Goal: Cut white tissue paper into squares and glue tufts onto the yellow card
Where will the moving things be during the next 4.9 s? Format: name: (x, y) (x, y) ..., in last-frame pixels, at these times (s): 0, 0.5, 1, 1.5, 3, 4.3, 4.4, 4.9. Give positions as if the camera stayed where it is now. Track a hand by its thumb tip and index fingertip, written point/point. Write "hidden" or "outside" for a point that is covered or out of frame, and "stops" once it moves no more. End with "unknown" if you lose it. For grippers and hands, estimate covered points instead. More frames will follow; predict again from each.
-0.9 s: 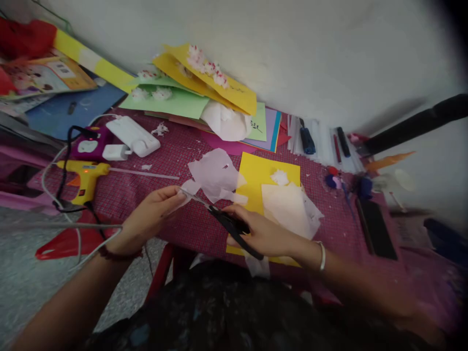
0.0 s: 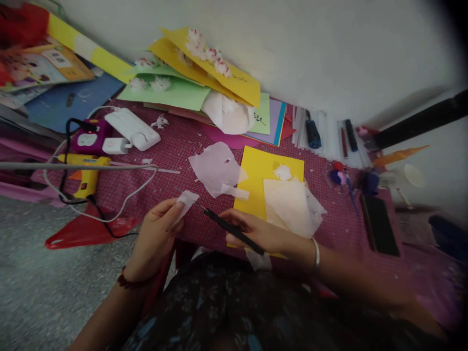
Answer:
black scissors: (223, 224) (222, 214) (221, 224) (218, 223) (215, 220) (216, 220) (217, 216) (272, 199)
left hand: (190, 202)/(186, 204) (183, 210)/(171, 221) (187, 205)/(178, 214) (191, 210)/(184, 218) (186, 204)/(178, 218) (184, 202)/(179, 209) (179, 199)/(177, 207) (204, 196)/(206, 197)
right hand: (219, 249)/(215, 226) (223, 242)/(219, 220) (225, 255)/(219, 232) (221, 250)/(216, 231) (216, 245)/(217, 230) (217, 245)/(217, 228) (225, 237)/(222, 229) (295, 217)/(266, 216)

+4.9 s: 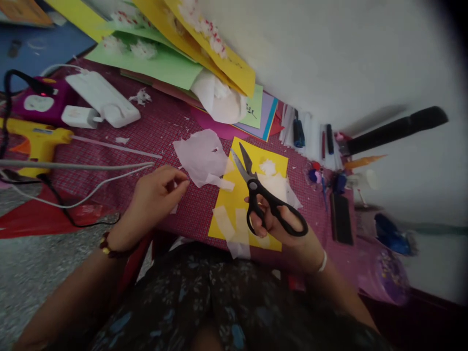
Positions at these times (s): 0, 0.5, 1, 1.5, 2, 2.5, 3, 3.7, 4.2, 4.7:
black scissors: (257, 191) (262, 204) (232, 221) (199, 229) (202, 234) (198, 235) (191, 231) (201, 213) (203, 233) (193, 230)
white tissue strip: (220, 182) (225, 183) (169, 184) (144, 226) (152, 229) (155, 231) (148, 229) (142, 214) (152, 207) (152, 208)
left hand: (188, 184)/(190, 185) (211, 181)/(213, 183) (172, 194)/(168, 189) (142, 242)/(161, 230) (139, 256)/(155, 248) (141, 265)/(158, 257) (125, 254)/(152, 246) (148, 212)/(142, 220) (154, 212)/(152, 218) (154, 212)/(154, 221)
right hand: (278, 209)/(250, 207) (284, 226)/(254, 220) (255, 242)/(232, 240) (216, 242)/(198, 241) (215, 248)/(207, 248) (202, 248)/(196, 245) (195, 245)/(190, 238) (207, 228)/(204, 229) (199, 257)/(191, 231) (197, 258)/(188, 225)

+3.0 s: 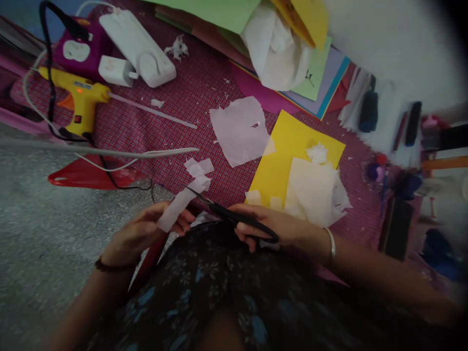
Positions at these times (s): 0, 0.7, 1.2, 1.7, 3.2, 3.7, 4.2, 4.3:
black scissors: (223, 213) (238, 196) (236, 218) (224, 211) (234, 201) (238, 195) (253, 198) (252, 196)
white tissue strip: (181, 203) (176, 187) (186, 181) (186, 182) (193, 170) hidden hidden hidden
left hand: (160, 224)/(183, 220) (181, 185)/(175, 193) (186, 186)/(185, 193) (188, 187)/(187, 196) (198, 173)/(194, 184) (202, 181)/(201, 158) unknown
right hand: (229, 229)/(219, 219) (249, 216)/(238, 213) (233, 242)/(221, 212) (229, 241)/(219, 205) (230, 222)/(226, 201) (262, 209)/(247, 215) (283, 215)/(250, 212) (283, 211)/(249, 208)

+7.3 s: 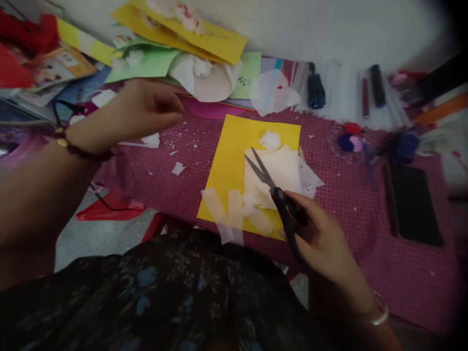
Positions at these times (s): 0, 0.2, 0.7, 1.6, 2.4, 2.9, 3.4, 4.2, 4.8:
black scissors: (280, 202) (273, 195) (289, 184) (283, 186) (284, 187) (281, 190) (282, 187) (281, 186) (238, 199)
white tissue strip: (215, 207) (215, 207) (215, 207) (215, 207) (215, 207) (215, 207) (215, 207) (219, 217) (179, 153)
bunch of white tissue squares: (150, 140) (150, 140) (150, 140) (150, 140) (149, 126) (168, 139) (168, 139) (168, 139) hidden
right hand: (281, 225)/(278, 192) (276, 220)/(275, 192) (281, 207)/(286, 182) (279, 206)/(281, 184) (280, 208)/(283, 185) (280, 210)/(282, 185) (279, 210)/(281, 184) (277, 213)/(281, 185) (234, 227)/(232, 194)

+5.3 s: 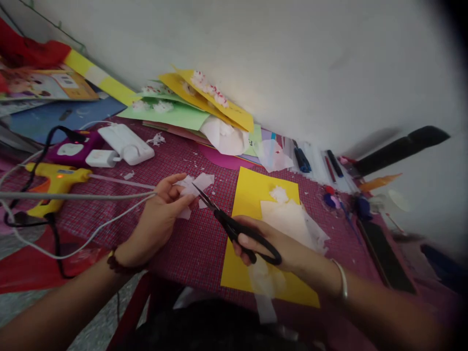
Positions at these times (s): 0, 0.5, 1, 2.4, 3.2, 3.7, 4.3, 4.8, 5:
black scissors: (226, 222) (225, 216) (226, 203) (221, 202) (218, 207) (213, 206) (239, 210) (320, 257) (333, 271)
white tissue strip: (192, 187) (193, 189) (184, 190) (184, 180) (187, 181) (186, 182) hidden hidden hidden
left hand: (199, 194)/(188, 177) (202, 192)/(192, 177) (192, 188)/(189, 190) (185, 180)/(178, 182) (192, 183)/(191, 178) (194, 186)/(193, 172) (191, 180)/(194, 182) unknown
right hand: (233, 248)/(224, 233) (227, 237)/(222, 226) (229, 220)/(226, 217) (227, 220)/(223, 219) (225, 223)/(226, 228) (211, 221)/(217, 219) (259, 222)/(250, 234) (362, 296)/(306, 271) (379, 319)/(326, 295)

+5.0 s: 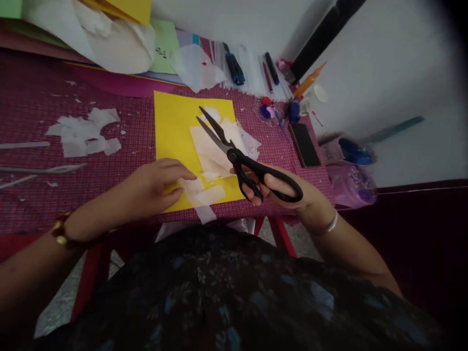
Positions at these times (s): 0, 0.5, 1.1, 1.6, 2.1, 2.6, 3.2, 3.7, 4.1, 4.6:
black scissors: (238, 160) (256, 165) (177, 161) (137, 157) (122, 153) (131, 141) (124, 144) (111, 138) (123, 130) (119, 144)
long white tissue strip: (199, 200) (205, 202) (101, 155) (64, 163) (66, 166) (58, 158) (57, 154) (64, 154) (62, 127) (64, 133)
left hand: (189, 190)/(196, 186) (213, 191)/(201, 196) (93, 123)/(92, 133) (47, 124)/(46, 139) (63, 126)/(66, 142) (64, 133)/(63, 147) (63, 127)/(60, 131) (73, 124)/(72, 136) (70, 133)/(70, 148) (74, 134)/(77, 147)
right hand: (263, 177)/(240, 183) (273, 182)/(254, 186) (180, 189)/(171, 170) (126, 180)/(140, 167) (106, 180)/(126, 164) (121, 157)/(139, 155) (127, 154)/(153, 166) (105, 150)/(141, 159) (121, 142)/(149, 151) (122, 158)/(145, 165)

